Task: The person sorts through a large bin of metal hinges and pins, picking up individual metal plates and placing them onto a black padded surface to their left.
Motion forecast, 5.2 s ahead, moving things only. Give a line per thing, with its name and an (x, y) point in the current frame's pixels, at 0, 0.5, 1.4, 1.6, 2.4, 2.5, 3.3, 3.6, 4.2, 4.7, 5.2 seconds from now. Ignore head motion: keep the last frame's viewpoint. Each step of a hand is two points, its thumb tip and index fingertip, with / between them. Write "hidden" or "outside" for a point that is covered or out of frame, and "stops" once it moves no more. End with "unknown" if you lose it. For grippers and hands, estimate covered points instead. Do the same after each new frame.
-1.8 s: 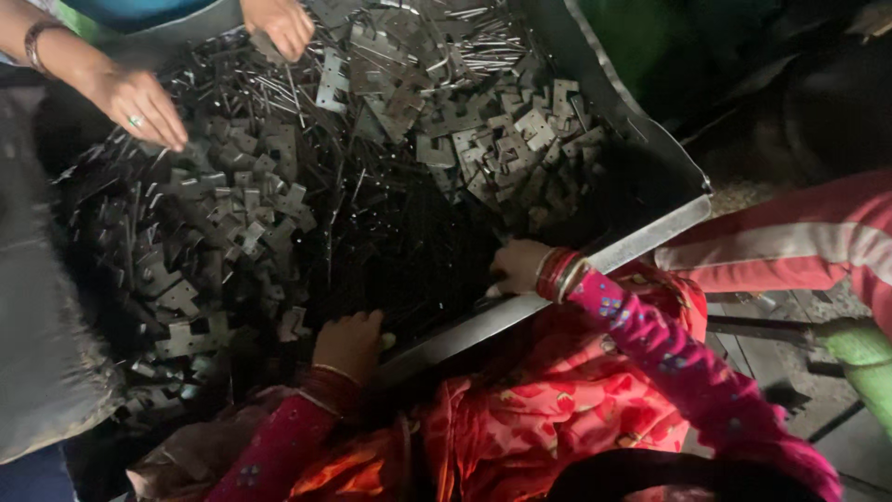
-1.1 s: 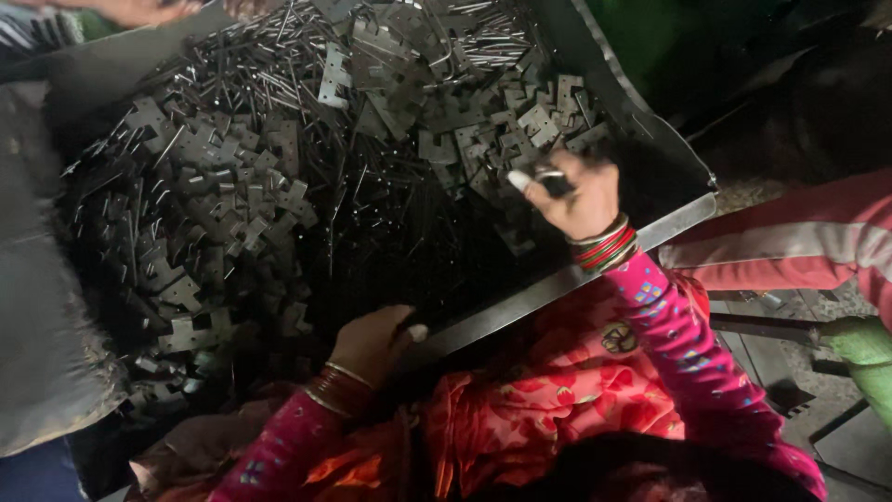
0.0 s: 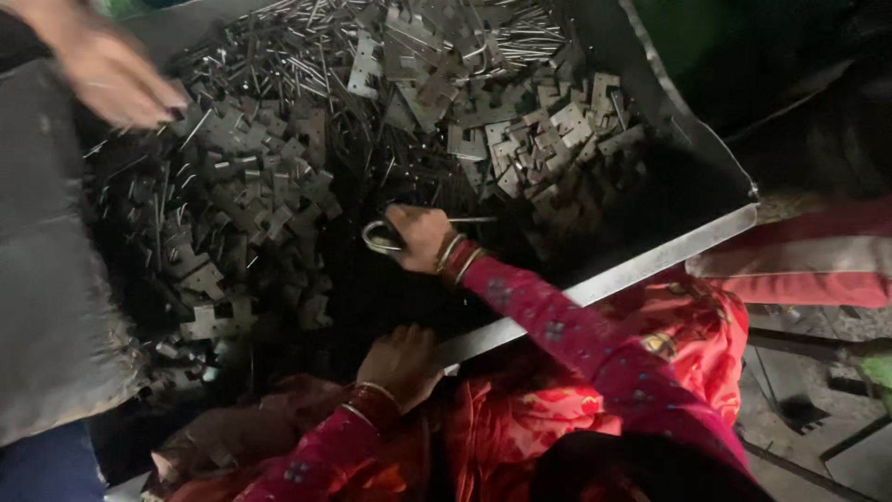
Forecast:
U-shaped metal rod tool: (418, 234) (373, 272) (412, 209) (412, 173) (359, 200) (382, 201) (357, 314) (378, 175) (366, 313) (609, 145) (448, 199)
right hand: (391, 251)/(392, 217) (349, 293)/(343, 264) (381, 197)/(411, 181) (375, 167)/(409, 157) (327, 226)/(305, 196) (351, 237)/(329, 207) (323, 330)/(337, 301) (344, 174)/(366, 155) (345, 331)/(342, 292) (591, 144)/(603, 122) (400, 209)/(411, 189)

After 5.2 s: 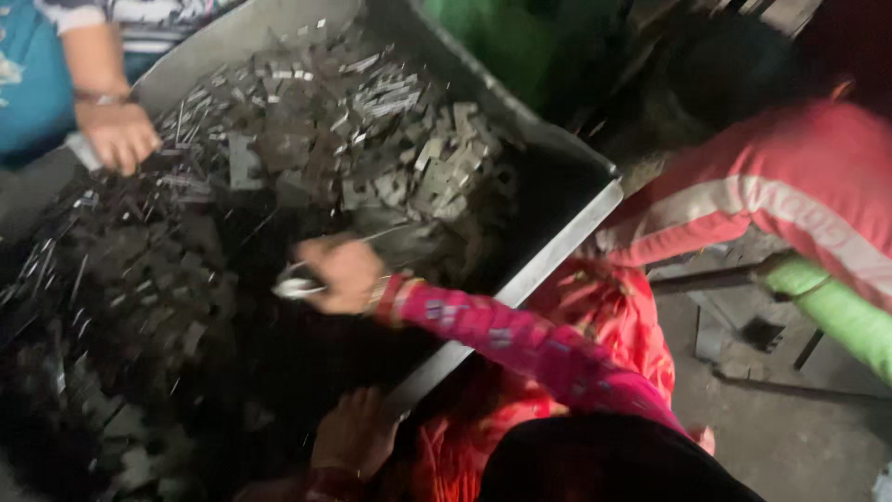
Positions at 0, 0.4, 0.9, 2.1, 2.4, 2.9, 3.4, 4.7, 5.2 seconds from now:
U-shaped metal rod tool: (346, 268) (383, 255) (420, 178) (328, 326) (313, 387) (260, 364) (125, 331) (170, 451) (188, 409)
left hand: (396, 422)/(375, 407) (399, 421)/(379, 400) (395, 439)/(373, 406) (396, 413)/(377, 392) (383, 367)/(368, 355) (264, 332)/(270, 316) outside outside outside
right hand: (300, 294)/(305, 270) (352, 290)/(338, 273) (374, 202)/(386, 183) (274, 361)/(273, 334) (282, 452)/(261, 429) (316, 477)/(292, 405) (185, 341)/(194, 327) (233, 417)/(193, 399) (298, 373)/(234, 345)

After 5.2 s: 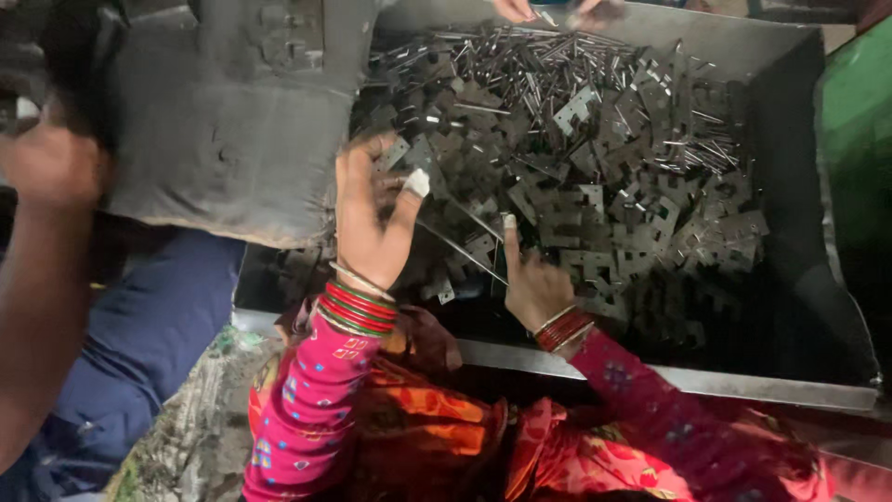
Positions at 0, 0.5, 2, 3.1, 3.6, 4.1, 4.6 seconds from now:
U-shaped metal rod tool: (463, 237) hidden (461, 204) stops
notched metal hinge plate: hidden hidden (510, 248) (567, 220) (530, 214) (542, 238) (427, 201)
notched metal hinge plate: hidden hidden hidden (656, 278) (657, 274) (550, 271) (444, 228)
left hand: (414, 182)/(386, 139) (442, 225)/(436, 190) (485, 234)/(485, 215) (508, 237)/(524, 203) (506, 221)/(511, 207) (514, 250)/(513, 234) (317, 147)/(286, 140)
right hand: (526, 281)/(514, 225) (572, 365)/(557, 312) (587, 286)/(613, 279) (634, 283)/(627, 266) (622, 268)/(622, 257) (587, 277)/(563, 267) (576, 313)/(580, 290)

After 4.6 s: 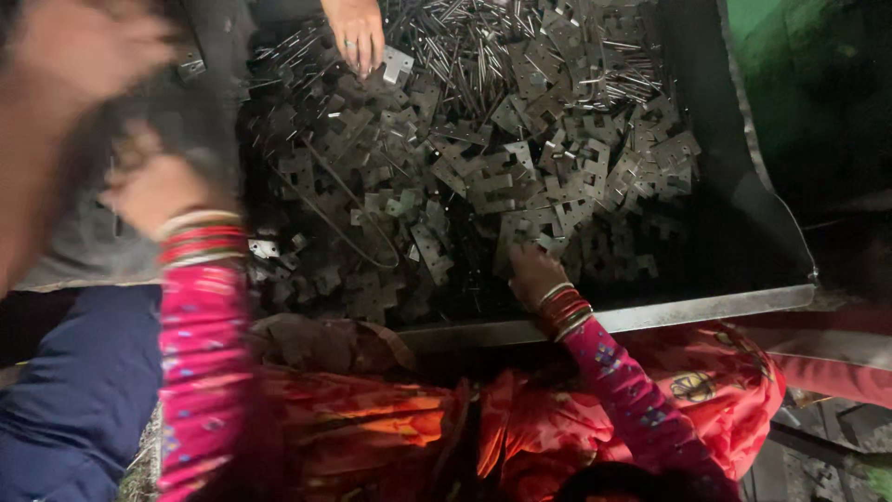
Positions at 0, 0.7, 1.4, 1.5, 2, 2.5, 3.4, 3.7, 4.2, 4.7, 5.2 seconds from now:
notched metal hinge plate: (316, 202) (134, 180) (134, 180) (134, 180) (134, 180) (134, 180) (134, 180) (134, 180) hidden hidden hidden
notched metal hinge plate: (350, 225) (110, 186) (110, 186) (110, 186) (110, 186) (110, 186) (110, 186) hidden hidden hidden hidden
notched metal hinge plate: hidden hidden (423, 180) (415, 184) (412, 187) (413, 195) hidden hidden hidden (62, 193) (62, 193)
notched metal hinge plate: hidden hidden hidden hidden hidden hidden hidden hidden (516, 166) (530, 203) (541, 234)
left hand: (202, 164)/(164, 163) (426, 209)/(426, 196) (403, 195)/(394, 162) (397, 192)/(392, 167) (387, 192)/(389, 174) (394, 190)/(397, 177) (242, 176)/(219, 184) (84, 178)/(44, 162) (409, 233)/(400, 228) (416, 213)/(411, 191) (381, 163)/(355, 128)
right hand: (518, 279)/(517, 256) (512, 264)/(497, 224) (506, 270)/(520, 242) (506, 263)/(524, 230) (519, 254)/(533, 220) (466, 193)/(473, 176) (481, 224)/(490, 189) (488, 225)/(481, 191) (564, 200)/(560, 172) (458, 233)/(470, 223) (549, 216)/(538, 210)

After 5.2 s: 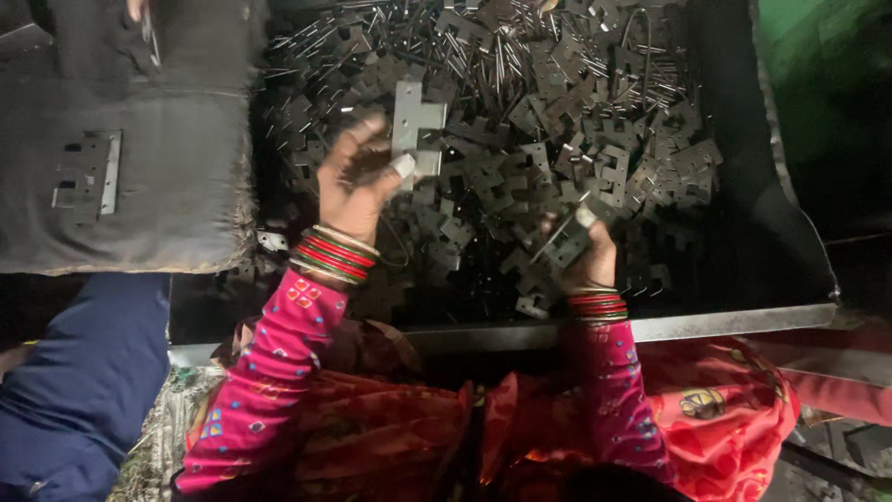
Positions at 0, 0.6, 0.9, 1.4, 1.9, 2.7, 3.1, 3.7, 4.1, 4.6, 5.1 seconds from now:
notched metal hinge plate: (564, 240) (386, 209) (295, 194) (140, 168) (140, 168) (140, 168) hidden hidden hidden hidden hidden
notched metal hinge plate: (415, 128) (423, 181) (330, 172) (166, 158) (166, 158) (166, 158) (166, 158) hidden hidden hidden hidden
notched metal hinge plate: hidden hidden hidden (538, 196) (542, 239) (573, 252) (521, 253) (319, 207) (141, 166) stops
notched metal hinge plate: hidden hidden hidden hidden hidden (453, 189) (474, 217) (304, 188) (162, 163) stops
notched metal hinge plate: hidden hidden hidden hidden hidden hidden hidden (535, 253) (616, 255) (488, 280) (567, 262)
left hand: (407, 161)/(384, 126) (416, 206)/(412, 182) (193, 150)/(158, 151) (422, 233)/(414, 233) (447, 240)/(443, 231) (448, 200)/(445, 179) (464, 238)/(463, 213) (180, 127)/(152, 118) (442, 261)/(432, 251) (445, 204)/(434, 187) (422, 178)/(425, 170)
right hand: (572, 222)/(561, 215) (499, 226)/(502, 201) (518, 218)/(512, 191) (564, 194)/(565, 180) (529, 239)/(526, 243) (576, 236)/(564, 237) (517, 259)/(513, 241) (533, 279)/(547, 257) (618, 257)/(604, 230) (491, 291)/(478, 276) (573, 235)/(558, 237)

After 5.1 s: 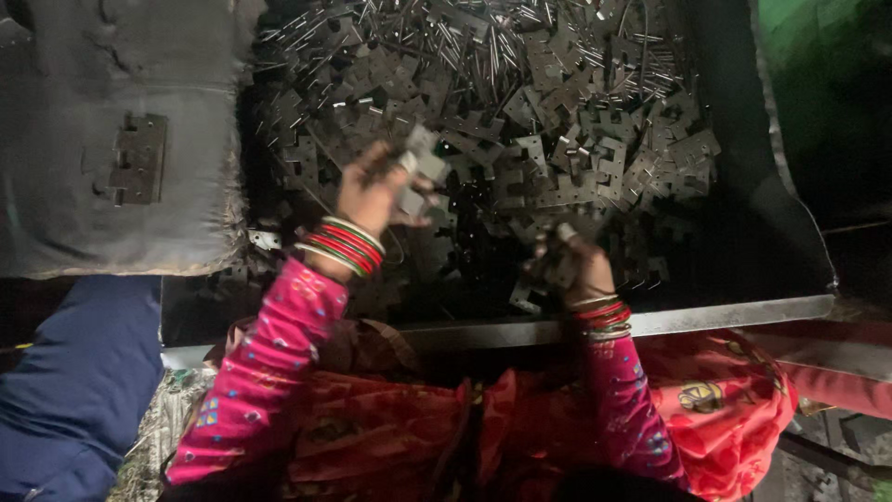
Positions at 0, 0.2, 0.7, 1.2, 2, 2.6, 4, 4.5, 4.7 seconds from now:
notched metal hinge plate: (560, 254) (515, 269) hidden hidden (126, 158) (126, 158) hidden hidden hidden
notched metal hinge plate: (421, 170) (484, 245) hidden hidden (153, 154) (153, 154) hidden hidden hidden
notched metal hinge plate: hidden hidden hidden (543, 251) (539, 245) (538, 240) hidden (151, 151) (151, 151)
notched metal hinge plate: hidden hidden hidden hidden hidden hidden (570, 252) (641, 205) (629, 258)
left hand: (411, 172)/(415, 164) (488, 258)/(474, 228) (395, 219)/(391, 208) (144, 143)/(123, 132) (420, 230)/(424, 221) (419, 242)/(421, 221) (129, 134)/(136, 153) (456, 273)/(454, 266) (453, 283)/(457, 272)
right hand: (566, 226)/(551, 229) (523, 240)/(513, 242) (561, 239)/(584, 235) (574, 265)/(579, 247) (537, 266)/(545, 228) (533, 252)/(532, 234) (569, 264)/(575, 246) (636, 250)/(649, 217) (646, 249)/(628, 233)

